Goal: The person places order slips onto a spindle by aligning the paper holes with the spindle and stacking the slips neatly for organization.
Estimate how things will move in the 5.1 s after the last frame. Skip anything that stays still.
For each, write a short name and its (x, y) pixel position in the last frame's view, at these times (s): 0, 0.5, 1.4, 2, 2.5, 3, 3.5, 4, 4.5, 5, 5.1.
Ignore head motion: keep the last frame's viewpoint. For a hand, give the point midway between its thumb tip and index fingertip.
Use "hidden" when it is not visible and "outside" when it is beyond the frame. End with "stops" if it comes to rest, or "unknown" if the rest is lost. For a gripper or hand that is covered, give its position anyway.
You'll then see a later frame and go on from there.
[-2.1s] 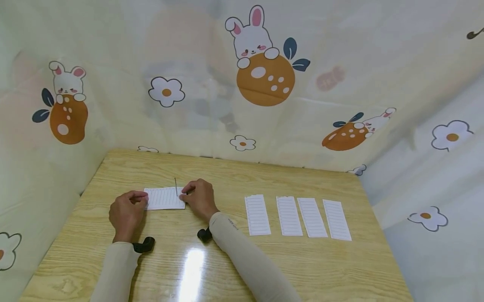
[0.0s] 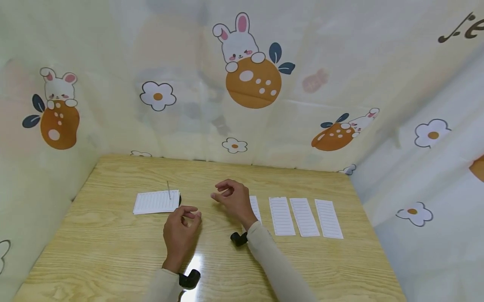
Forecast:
white lined order slip: (255, 209) (255, 209) (255, 209) (255, 209) (251, 218) (251, 217) (253, 220) (252, 216) (249, 209) (245, 206) (244, 205)
left hand: (208, 209) (224, 210) (243, 215) (254, 222) (256, 224) (255, 225) (253, 225) (252, 221) (247, 215) (244, 212) (243, 212)
right hand: (223, 190) (240, 188) (254, 190) (258, 196) (257, 199) (259, 203) (266, 203) (270, 200) (271, 196) stops

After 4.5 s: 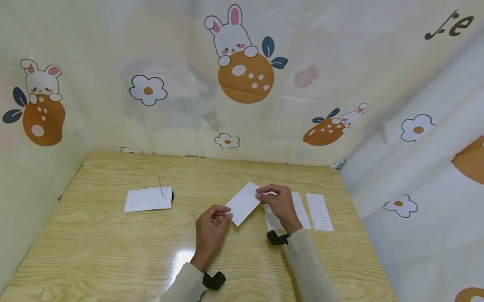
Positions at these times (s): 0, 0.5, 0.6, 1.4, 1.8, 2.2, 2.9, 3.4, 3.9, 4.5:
white lined order slip: (243, 204) (239, 201) (237, 200) (232, 200) (228, 201) (222, 199) (214, 196) (202, 192) (190, 186) (177, 181)
left hand: (240, 210) (237, 208) (236, 208) (231, 207) (224, 207) (216, 205) (205, 200) (194, 196) (180, 191) (167, 187)
right hand: (264, 192) (262, 191) (261, 191) (258, 191) (254, 193) (249, 193) (241, 191) (231, 186) (219, 180) (208, 176)

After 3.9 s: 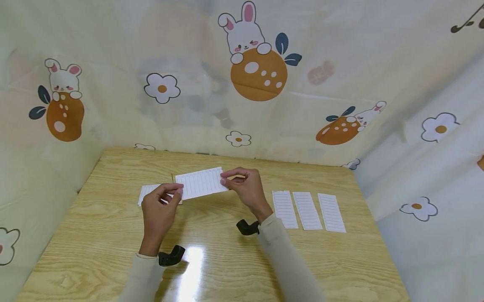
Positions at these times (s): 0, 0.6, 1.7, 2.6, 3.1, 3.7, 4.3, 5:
white lined order slip: (201, 183) (188, 178) (169, 172) (157, 174) (155, 175) (157, 179) (159, 185) (160, 189)
left hand: (192, 187) (179, 183) (159, 174) (147, 175) (145, 176) (147, 180) (149, 186) (152, 190)
right hand: (230, 178) (219, 174) (199, 169) (188, 172) (185, 172) (187, 176) (188, 182) (188, 188)

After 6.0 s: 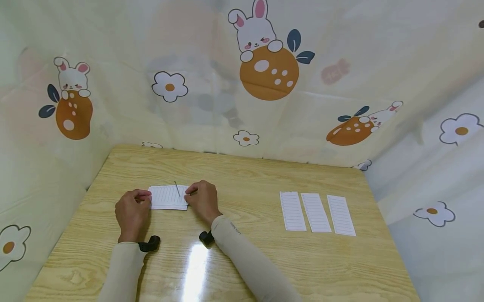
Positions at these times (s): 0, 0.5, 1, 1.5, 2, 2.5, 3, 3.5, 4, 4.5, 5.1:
left hand: (160, 194) (162, 194) (169, 194) (189, 196) (208, 199) (225, 202) (241, 208) (257, 213) (267, 215) (279, 217) (290, 219)
right hand: (196, 193) (199, 194) (205, 191) (216, 189) (228, 190) (243, 189) (264, 188) (280, 189) (292, 191) (299, 192) (300, 191)

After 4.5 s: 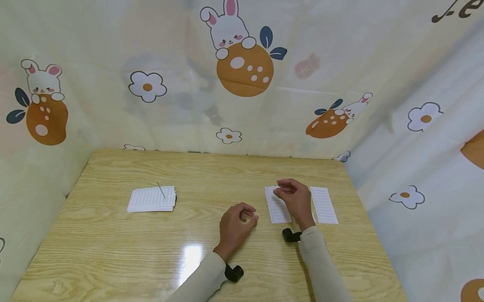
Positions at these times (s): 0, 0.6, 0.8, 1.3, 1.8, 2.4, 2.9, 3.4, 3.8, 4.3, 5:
left hand: (264, 211) (275, 212) (278, 212) (282, 212) (283, 214) (283, 214) (283, 215) (283, 215) (282, 216) (281, 215) (276, 208)
right hand: (282, 185) (284, 184) (284, 185) (282, 187) (282, 187) (282, 187) (281, 186) (287, 189) (290, 193) (297, 194) (298, 193)

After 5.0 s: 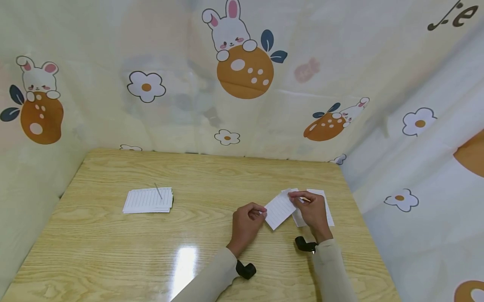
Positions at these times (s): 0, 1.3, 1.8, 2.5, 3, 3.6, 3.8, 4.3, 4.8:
white lined order slip: (280, 209) (250, 197) (238, 197) (224, 193) (215, 189) (200, 185) (195, 183) (182, 180) (168, 177)
left hand: (273, 210) (244, 199) (230, 197) (215, 194) (206, 190) (191, 187) (186, 185) (171, 182) (156, 178)
right hand: (296, 194) (272, 191) (260, 192) (248, 188) (239, 184) (227, 180) (222, 178) (209, 175) (196, 172)

